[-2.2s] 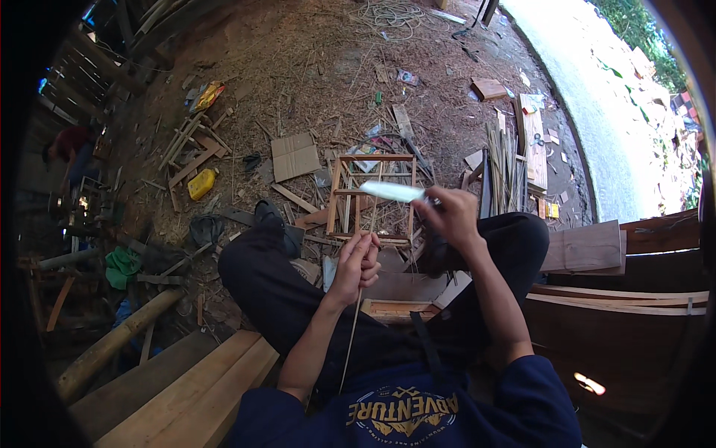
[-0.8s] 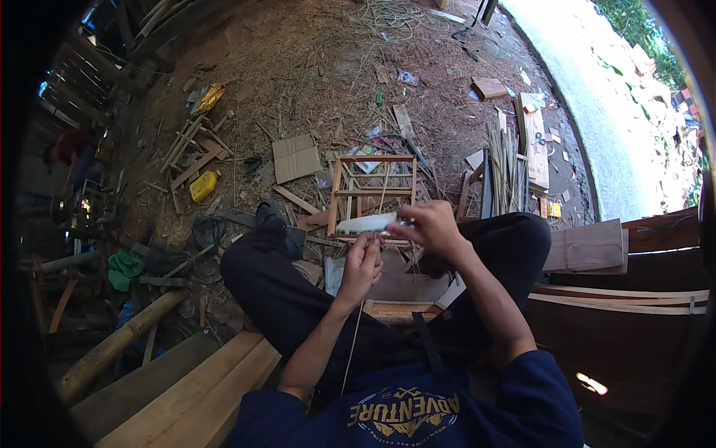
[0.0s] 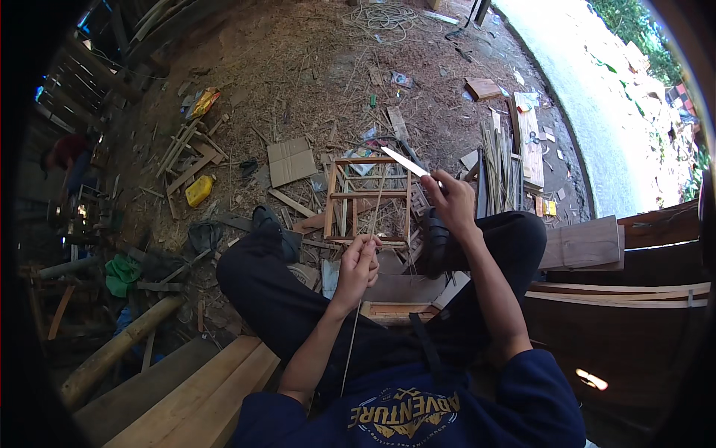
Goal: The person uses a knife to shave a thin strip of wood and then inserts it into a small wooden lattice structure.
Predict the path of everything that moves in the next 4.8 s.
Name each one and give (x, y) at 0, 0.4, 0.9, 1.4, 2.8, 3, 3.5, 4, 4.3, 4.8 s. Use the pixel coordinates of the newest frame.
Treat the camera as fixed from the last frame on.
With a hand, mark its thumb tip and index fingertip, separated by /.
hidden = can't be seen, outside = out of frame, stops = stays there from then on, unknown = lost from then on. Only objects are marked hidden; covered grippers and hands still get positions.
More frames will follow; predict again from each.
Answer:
steel knife: (411, 167) (403, 176) (390, 197) (408, 175) (400, 183) (383, 213) (401, 182) (391, 202) (387, 206) (381, 217)
left hand: (371, 241)/(381, 246) (376, 247)/(389, 244) (385, 250)/(392, 240) (381, 248)/(391, 235) (376, 246)/(385, 251) (377, 248)/(385, 252) (375, 245)/(381, 245) (373, 246)/(381, 249) stops
right hand: (422, 180)/(431, 187) (415, 189)/(418, 194) (409, 198)/(415, 203) (419, 185)/(425, 193) (410, 195)/(418, 204) (402, 209)/(409, 216) (410, 193)/(420, 204) (408, 199)/(415, 208) (403, 204)/(409, 211) (396, 213)/(403, 219)

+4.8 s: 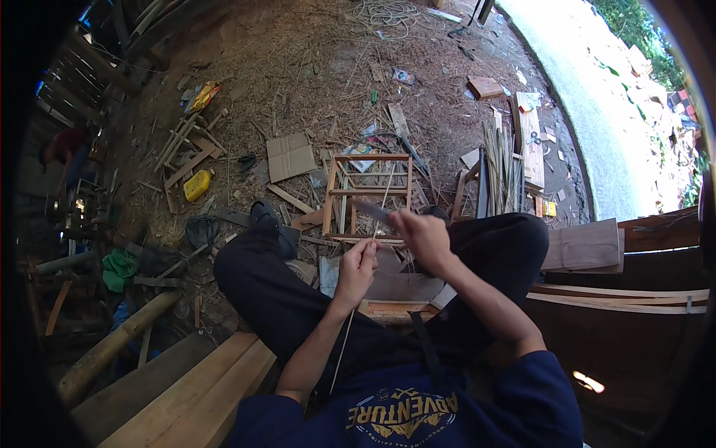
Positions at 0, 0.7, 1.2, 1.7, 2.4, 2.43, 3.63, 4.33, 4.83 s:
steel knife: (380, 215) (390, 193) (378, 209) (391, 190) (383, 204) (387, 190) (379, 204) (389, 186) (377, 205)
right hand: (396, 211)/(402, 217) (400, 199)/(406, 208) (394, 210)/(403, 216) (403, 194)/(407, 203) (397, 201)/(405, 210) (402, 192)/(409, 202) (392, 202)/(404, 210) (397, 196)/(407, 203) (389, 205)/(399, 204)

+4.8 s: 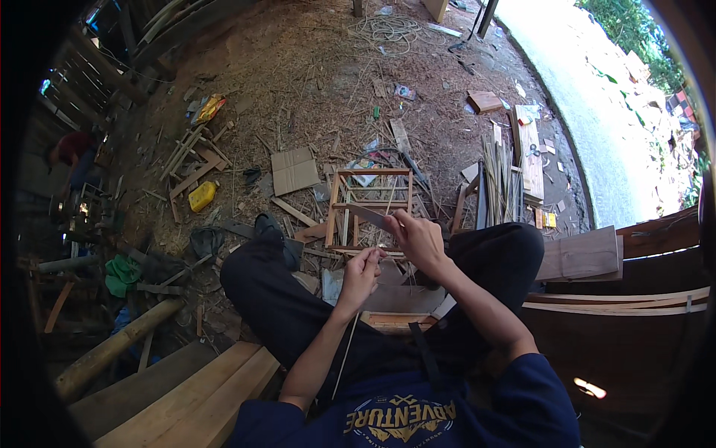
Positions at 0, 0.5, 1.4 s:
steel knife: (377, 218) (406, 202) (389, 215)
thin wooden strip: (364, 293) (352, 300) (314, 164)
left hand: (376, 250)/(385, 257) (394, 255)/(396, 253) (345, 219)/(341, 206)
right hand: (388, 219)/(399, 218) (407, 218)/(421, 212) (382, 238)/(390, 241)

